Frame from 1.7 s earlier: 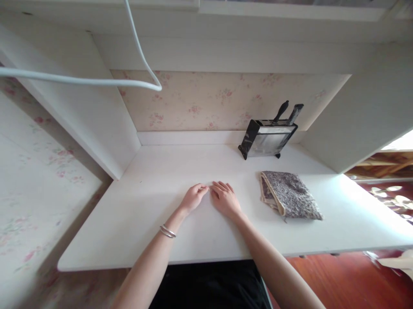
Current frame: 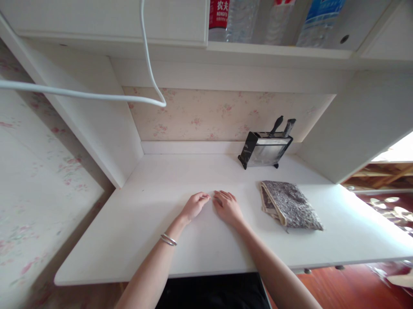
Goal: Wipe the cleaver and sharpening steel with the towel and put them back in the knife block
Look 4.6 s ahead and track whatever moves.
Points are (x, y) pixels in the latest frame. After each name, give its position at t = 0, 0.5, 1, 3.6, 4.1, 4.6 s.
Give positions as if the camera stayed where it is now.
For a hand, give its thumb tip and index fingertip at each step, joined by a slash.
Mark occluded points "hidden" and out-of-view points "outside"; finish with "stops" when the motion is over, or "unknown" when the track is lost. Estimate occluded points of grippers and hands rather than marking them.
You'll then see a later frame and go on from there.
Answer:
black and steel knife block: (265, 151) (265, 151) (265, 151) hidden (219, 154) (211, 157)
cleaver: (288, 130) (288, 130) (288, 130) hidden (236, 134) (224, 135)
black-handled sharpening steel: (274, 130) (274, 130) (274, 130) hidden (222, 130) (213, 131)
left hand: (211, 197)/(211, 200) (211, 197)/(211, 200) (210, 197)/(211, 201) (209, 193)/(209, 198) (210, 194)/(210, 198) (212, 141)/(210, 143)

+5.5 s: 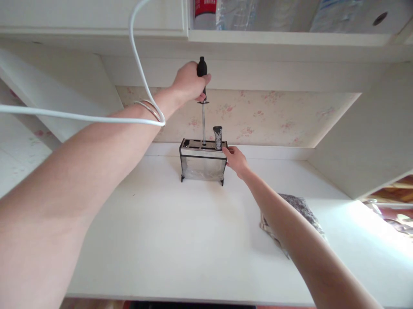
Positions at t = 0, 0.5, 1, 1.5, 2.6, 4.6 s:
cleaver: (218, 142) (218, 142) (218, 138) hidden (130, 190) (145, 224)
black-handled sharpening steel: (203, 100) (151, 113) (110, 213) (93, 231) (87, 238) (88, 250)
left hand: (211, 75)/(202, 78) (153, 101)/(143, 90) (120, 228)/(119, 221) (110, 249)/(103, 243) (104, 247)/(102, 242) (192, 161)/(188, 152)
right hand: (224, 148)/(224, 148) (224, 147)/(224, 149) (215, 146)/(217, 144) unknown

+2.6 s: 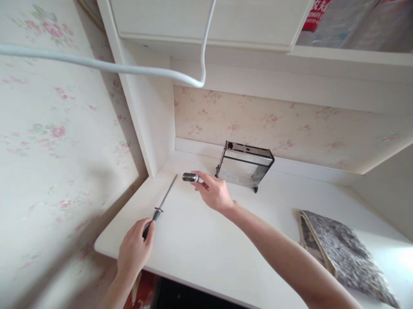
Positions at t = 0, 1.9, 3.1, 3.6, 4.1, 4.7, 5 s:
black and steel knife block: (243, 167) (245, 164) (202, 146) stops
cleaver: (192, 179) (191, 214) (186, 203) stops
black-handled sharpening steel: (158, 212) (180, 220) stops
gray-brown patterned towel: (342, 255) (342, 255) (255, 223) (225, 222) (220, 222) (216, 220) (216, 220)
left hand: (154, 225)/(152, 220) (236, 163)/(231, 154) (196, 142)/(193, 138) (197, 183)/(195, 175) (185, 234)/(189, 222) (181, 226)/(182, 216) (212, 226)/(211, 224)
right hand: (196, 183)/(193, 174) (193, 231)/(188, 223) (239, 261)/(241, 219) (219, 230)/(216, 213) (218, 230)/(215, 214) (230, 218)/(223, 216) (249, 217)/(253, 233)

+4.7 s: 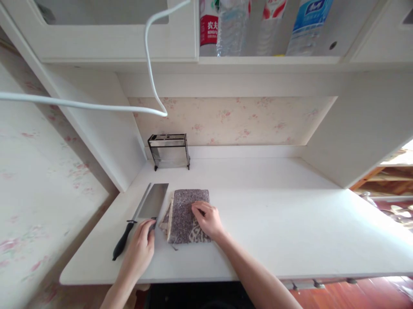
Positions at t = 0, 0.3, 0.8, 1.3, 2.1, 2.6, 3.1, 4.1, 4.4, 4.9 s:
black and steel knife block: (170, 152) (170, 152) (170, 152) (170, 152) (170, 152) (170, 152) (171, 152) (212, 150) stops
left hand: (153, 231)/(154, 221) (175, 221)/(177, 219) (211, 197)/(205, 207) (209, 199)/(203, 209) (210, 199)/(204, 209) (208, 197)/(204, 208) (208, 196)/(204, 207) (210, 196)/(204, 207) (197, 201)/(193, 213) (155, 230)/(149, 233)
right hand: (196, 209)/(191, 209) (214, 204)/(219, 217) (213, 204)/(220, 216) (212, 206)/(217, 218) (204, 185)/(209, 192) (182, 156)/(189, 144) (182, 152)/(187, 141) (227, 150)/(234, 140) (217, 184)/(218, 181) (202, 204)/(204, 200)

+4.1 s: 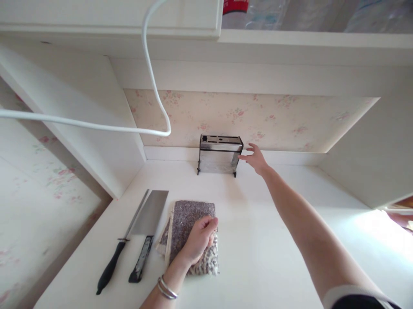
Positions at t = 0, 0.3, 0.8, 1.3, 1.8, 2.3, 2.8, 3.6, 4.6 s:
cleaver: (148, 225) (148, 225) (148, 224) (153, 222) (207, 193) (217, 194) (230, 196) (233, 212) (234, 212)
gray-brown patterned towel: (192, 235) (192, 235) (192, 235) (197, 233) (236, 201) (242, 206) (235, 218) (252, 209) (274, 211)
left hand: (218, 219)/(210, 230) (202, 228)/(197, 243) (149, 257)/(142, 257) (163, 247)/(158, 253) (213, 233)/(210, 229) (217, 235)/(217, 231) (223, 248)/(227, 231) (223, 244)/(223, 237) (210, 229)/(212, 220)
right hand: (238, 157)/(246, 145) (227, 201)/(227, 196) (208, 229)/(209, 221) (212, 231)/(208, 219) (238, 215)/(236, 202) (253, 211)/(240, 208) (228, 231)/(227, 224) (248, 208)/(245, 205) (271, 203)/(268, 199)

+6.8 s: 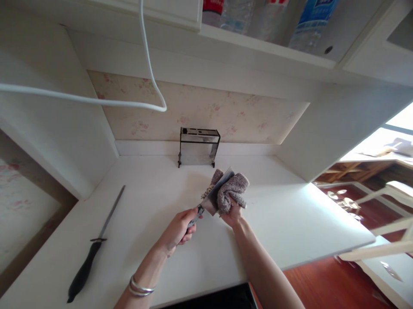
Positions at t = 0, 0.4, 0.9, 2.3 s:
cleaver: (214, 196) (218, 202) (215, 218) (212, 196)
gray-brown patterned towel: hidden (235, 190) (241, 190) (243, 189)
left hand: (197, 207)/(202, 218) (202, 211)/(204, 221) (194, 225)/(187, 242) (211, 217)/(204, 219)

